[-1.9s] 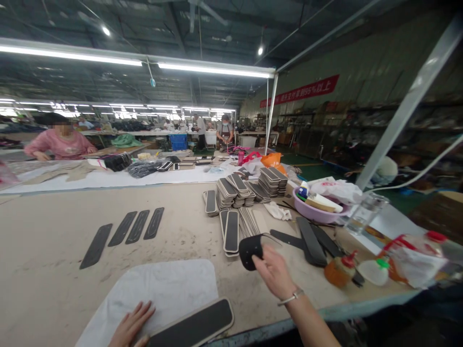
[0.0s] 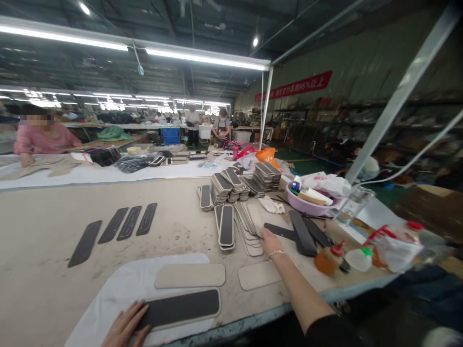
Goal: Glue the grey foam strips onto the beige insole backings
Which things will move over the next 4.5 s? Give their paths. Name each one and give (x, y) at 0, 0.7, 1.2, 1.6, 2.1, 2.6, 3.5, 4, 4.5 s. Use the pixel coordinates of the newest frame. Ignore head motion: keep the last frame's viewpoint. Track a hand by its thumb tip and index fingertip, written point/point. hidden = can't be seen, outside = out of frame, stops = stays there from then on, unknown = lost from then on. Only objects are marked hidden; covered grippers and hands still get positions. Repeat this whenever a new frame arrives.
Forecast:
beige insole with grey foam strip: (179, 309) (179, 309) (183, 254) (184, 225) (186, 200) (206, 191) (207, 195) stops
beige insole backing: hidden (257, 219) (261, 216) (265, 219) (270, 220) (275, 212) (273, 221) (183, 288) (168, 260)
beige insole backing: hidden hidden hidden hidden hidden (260, 232) (246, 251) (176, 315) (189, 312)
right hand: (263, 239)/(263, 229) (267, 234)/(273, 230) (262, 229)/(265, 228) (263, 230)/(264, 231) (272, 231)/(270, 234) (274, 225)/(273, 228) (267, 231)/(260, 229) (212, 274)/(209, 276) (198, 247)/(198, 243)

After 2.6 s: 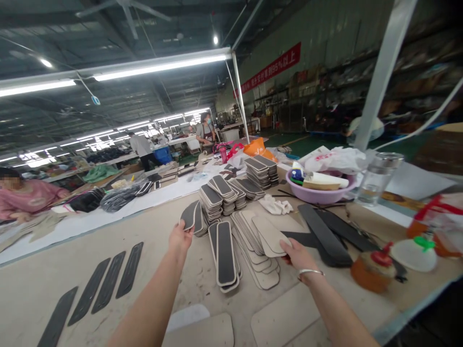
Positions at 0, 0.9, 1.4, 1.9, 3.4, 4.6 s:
beige insole backing: (199, 334) (199, 334) (199, 334) (199, 334) outside outside
beige insole backing: (272, 234) (253, 274) outside (160, 330) (166, 342) (166, 342)
beige insole backing: (269, 245) (253, 293) outside outside outside outside
grey foam strip: (58, 318) (58, 318) (58, 318) (58, 318) (52, 329) outside
left hand: (184, 220)/(184, 217) (210, 302)/(231, 294) outside outside outside outside
right hand: (281, 241)/(280, 244) (265, 275)/(257, 268) outside (187, 302)/(189, 293) outside (171, 340)/(169, 317)

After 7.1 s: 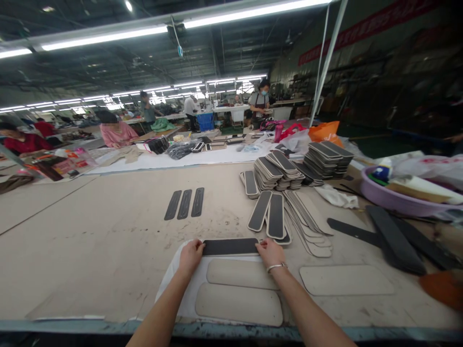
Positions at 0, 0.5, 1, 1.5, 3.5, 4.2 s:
right hand: (258, 244)/(261, 247) (259, 244)/(259, 247) (259, 244)/(259, 246) (259, 245)/(259, 247) (240, 259)/(245, 237) (247, 260)/(253, 240)

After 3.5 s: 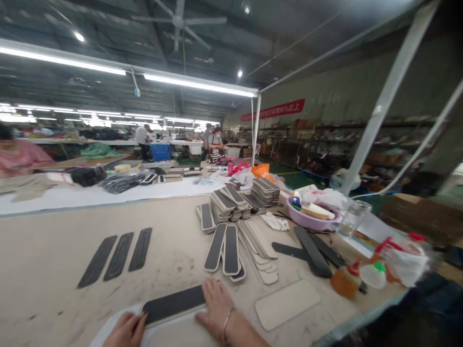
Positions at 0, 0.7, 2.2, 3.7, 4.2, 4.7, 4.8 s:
grey foam strip: (140, 249) (140, 249) (153, 238) (196, 333) (196, 336) stops
right hand: (195, 315)/(201, 282) (203, 313)/(210, 283) outside/(218, 320) (234, 328)/outside (234, 330)/outside (238, 332)/outside (238, 332)/outside

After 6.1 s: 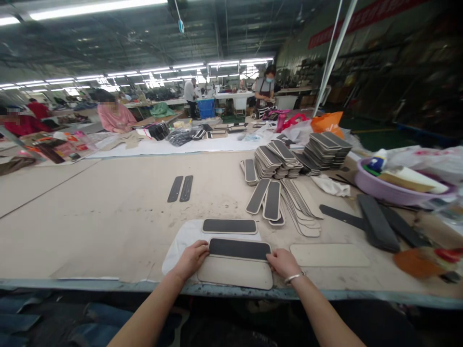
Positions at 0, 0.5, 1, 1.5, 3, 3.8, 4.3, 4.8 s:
beige insole backing: (239, 257) (239, 257) (239, 257) (239, 257) (239, 257) (249, 251) (232, 231) (230, 223)
grey foam strip: (239, 250) (240, 250) (239, 249) (239, 249) (239, 247) (248, 250) (232, 230) (230, 223)
left hand: (208, 252)/(211, 253) (208, 254)/(212, 253) (208, 248)/(210, 247) (211, 240)/(213, 240) (210, 241)/(211, 240) (220, 239)/(216, 237) (206, 224)/(203, 223) (214, 261)/(217, 244)
right hand: (269, 255)/(271, 266) (268, 255)/(271, 266) (268, 254)/(270, 265) (268, 254)/(269, 264) (261, 265)/(265, 242) (277, 254)/(278, 238) (260, 221)/(257, 217) (256, 290)/(250, 258)

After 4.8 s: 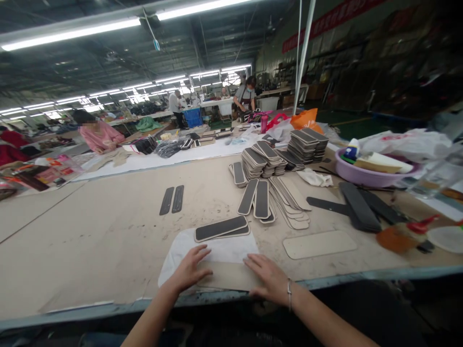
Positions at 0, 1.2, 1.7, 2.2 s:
beige insole backing: (226, 276) (230, 267) stops
left hand: (208, 268)/(210, 250) (195, 239)/(195, 241) (178, 212)/(175, 214) (177, 209)/(178, 211)
right hand: (251, 290)/(243, 260) (255, 275)/(250, 252) unknown

